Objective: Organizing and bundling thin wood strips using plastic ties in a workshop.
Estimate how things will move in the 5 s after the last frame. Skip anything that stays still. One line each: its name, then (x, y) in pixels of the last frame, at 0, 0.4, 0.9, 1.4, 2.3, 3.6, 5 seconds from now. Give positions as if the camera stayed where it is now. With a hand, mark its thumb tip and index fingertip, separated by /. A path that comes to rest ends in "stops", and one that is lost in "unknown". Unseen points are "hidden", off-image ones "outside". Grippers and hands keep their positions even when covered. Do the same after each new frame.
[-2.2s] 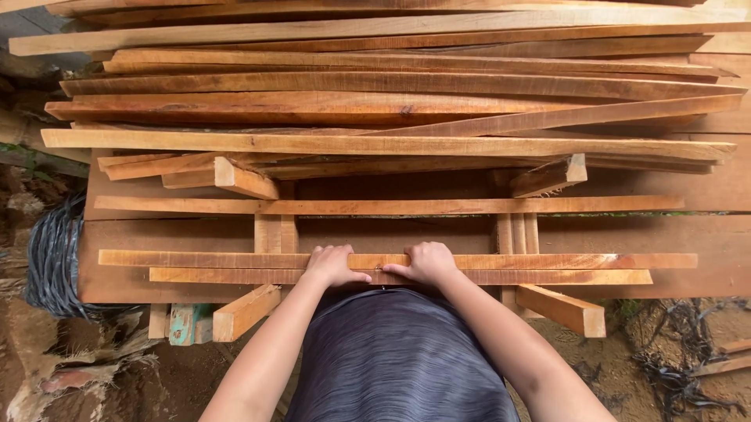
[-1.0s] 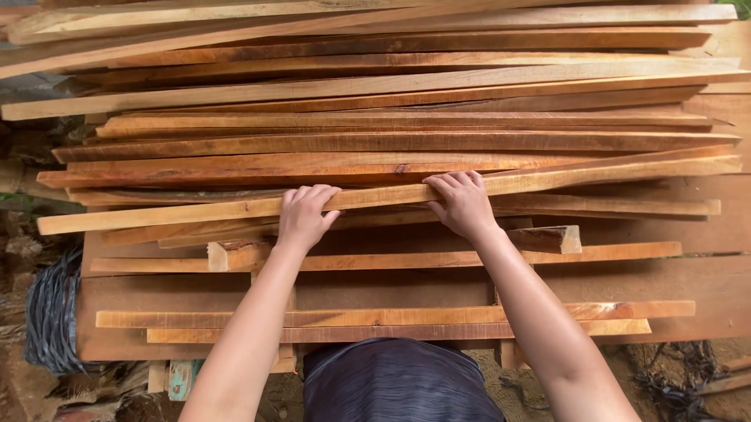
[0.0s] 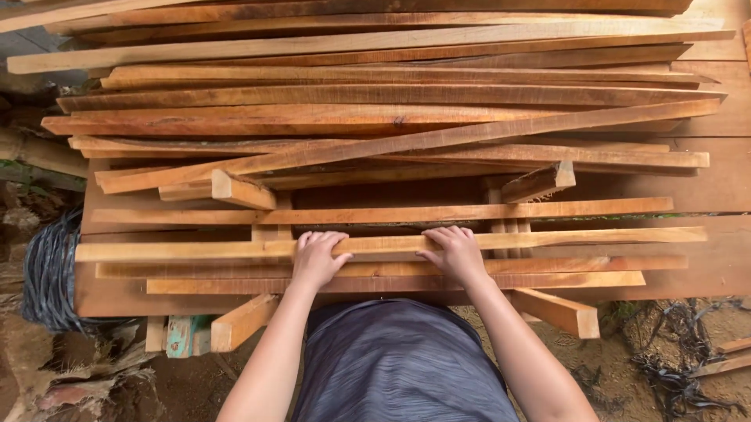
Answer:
left hand: (349, 258)/(347, 238) (354, 271)/(340, 241) (362, 278)/(338, 235) (362, 282)/(339, 239) (359, 282)/(342, 237) (364, 280)/(344, 243) (356, 292)/(349, 242)
right hand: (422, 253)/(424, 234) (417, 256)/(422, 241) (405, 254)/(421, 238) (400, 249)/(415, 239) (394, 254)/(402, 237) (390, 234)/(397, 210) (382, 222)/(386, 210)

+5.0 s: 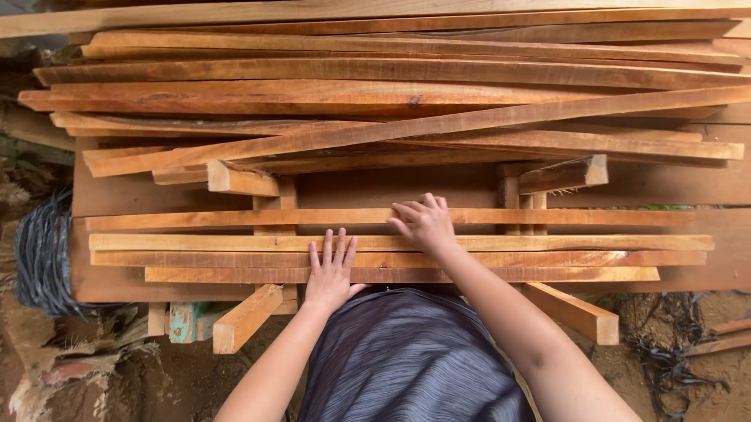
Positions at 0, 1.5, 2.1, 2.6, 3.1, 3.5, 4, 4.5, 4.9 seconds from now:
thin orange wood strip: (391, 216) (398, 230) (403, 230) (410, 229) (408, 227) (411, 226) (426, 225) stops
right hand: (391, 220)/(395, 207) (383, 237)/(407, 228) (384, 237)/(412, 231) (414, 231)/(438, 229) (405, 228)/(429, 227) (406, 224)/(430, 226) (427, 230)/(445, 223) (409, 255)/(428, 225) (413, 262)/(424, 230)

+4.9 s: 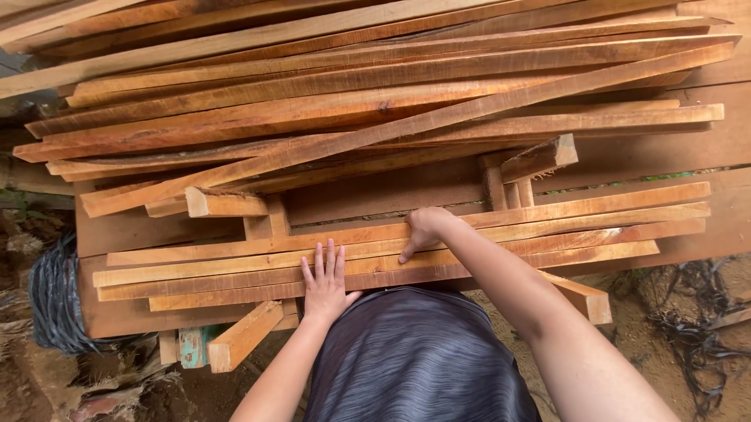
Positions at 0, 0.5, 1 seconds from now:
left hand: (358, 293)/(341, 247) (333, 283)/(347, 250) (335, 273)/(350, 248)
right hand: (402, 267)/(413, 232) (398, 268)/(401, 217) (423, 268)/(396, 248)

